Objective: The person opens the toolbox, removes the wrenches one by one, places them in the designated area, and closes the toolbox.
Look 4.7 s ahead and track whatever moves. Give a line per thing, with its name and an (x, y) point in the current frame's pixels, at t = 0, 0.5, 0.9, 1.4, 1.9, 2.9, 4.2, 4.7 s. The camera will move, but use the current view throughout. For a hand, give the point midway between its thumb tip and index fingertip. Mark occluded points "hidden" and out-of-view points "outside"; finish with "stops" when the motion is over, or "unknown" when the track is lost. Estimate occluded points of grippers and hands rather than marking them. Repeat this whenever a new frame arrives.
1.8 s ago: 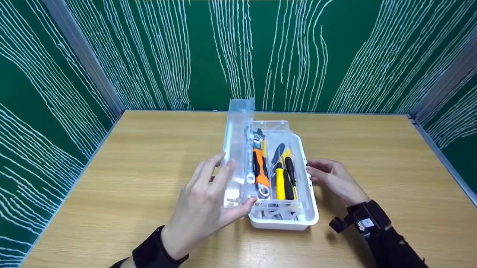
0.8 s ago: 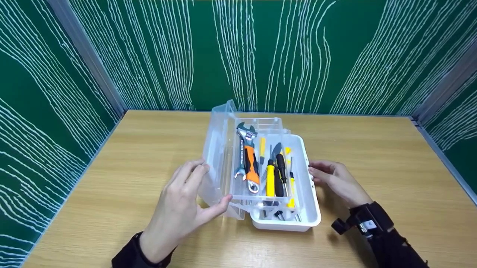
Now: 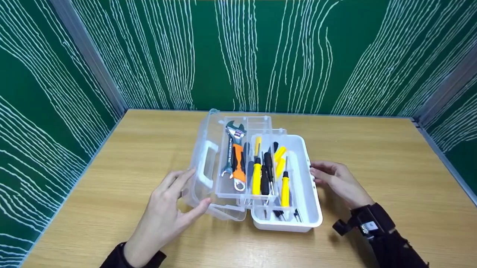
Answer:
white toolbox with clear lid and trays: (261, 171) (256, 173) (256, 174) (258, 173) (267, 170) (276, 170) stops
left hand: (213, 182) (206, 186) (205, 188) (209, 191) (218, 191) (228, 197) (223, 193) (220, 179)
right hand: (318, 164) (318, 164) (318, 164) (322, 162) (329, 160) (337, 160) (342, 156) (345, 152)

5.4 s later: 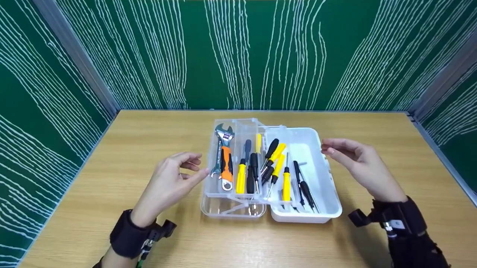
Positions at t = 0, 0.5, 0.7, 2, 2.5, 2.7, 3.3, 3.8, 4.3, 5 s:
orange-handled adjustable wrench: (226, 156) (226, 156) (226, 156) (226, 156) (226, 156) (226, 157) (224, 157) (220, 156) (217, 155) (217, 146)
left hand: (216, 162) (220, 157) (221, 156) (237, 139) (238, 134) (239, 134) (239, 136) (239, 136) (236, 137) (231, 132)
right hand: (333, 145) (313, 142) (303, 145) (267, 145) (258, 144) (255, 144) (256, 144) (260, 142) (263, 140) (266, 138)

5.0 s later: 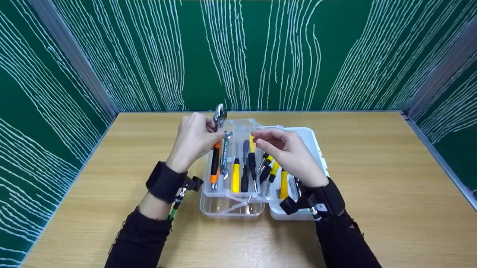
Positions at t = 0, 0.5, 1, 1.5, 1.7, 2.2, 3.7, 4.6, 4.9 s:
orange-handled adjustable wrench: (217, 146) (219, 143) (220, 140) (222, 140) (224, 138) (230, 137) (244, 138) (253, 135) (262, 134)
left hand: (230, 132) (229, 130) (228, 127) (229, 125) (231, 123) (235, 124) (247, 124) (251, 126) (252, 128)
right hand: (264, 138) (265, 138) (265, 138) (264, 137) (263, 138) (255, 143) (255, 148) (264, 144) (273, 143)

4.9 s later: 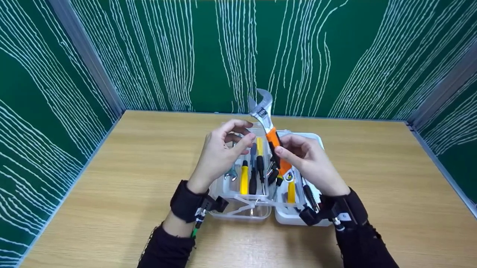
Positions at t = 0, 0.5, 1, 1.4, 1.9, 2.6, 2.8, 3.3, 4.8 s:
orange-handled adjustable wrench: (273, 137) (285, 138) (296, 139) (302, 141) (312, 145) (324, 147) (327, 149) (335, 151) (355, 161)
left hand: (263, 131) (263, 133) (263, 135) (261, 136) (260, 138) (255, 139) (252, 138) (246, 138) (227, 135)
right hand: (283, 147) (295, 147) (306, 148) (312, 150) (321, 152) (334, 155) (337, 156) (345, 158) (364, 166)

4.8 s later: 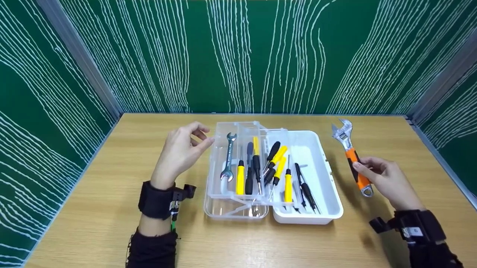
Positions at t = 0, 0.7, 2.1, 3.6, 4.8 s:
orange-handled adjustable wrench: (353, 158) (362, 167) (364, 175) (360, 177) (375, 178)
left hand: (221, 135) (217, 132) (214, 134) (217, 135) (228, 148)
right hand: (361, 162) (371, 169) (380, 175) (376, 178) (338, 153)

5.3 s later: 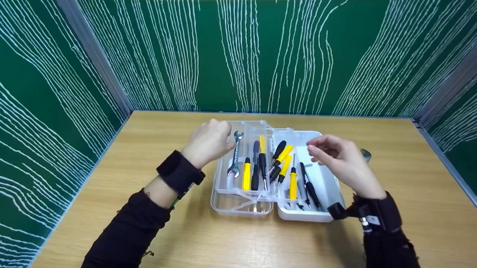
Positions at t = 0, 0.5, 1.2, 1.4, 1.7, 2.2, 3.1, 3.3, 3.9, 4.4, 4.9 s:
left hand: (241, 142) (245, 136) (250, 132) (250, 132) (249, 133) (248, 131) (248, 136) (248, 137) (249, 131) (249, 138) (249, 140)
right hand: (317, 146) (293, 142) (270, 146) (267, 147) (266, 148) (266, 148) (267, 148) (267, 147) (269, 147) stops

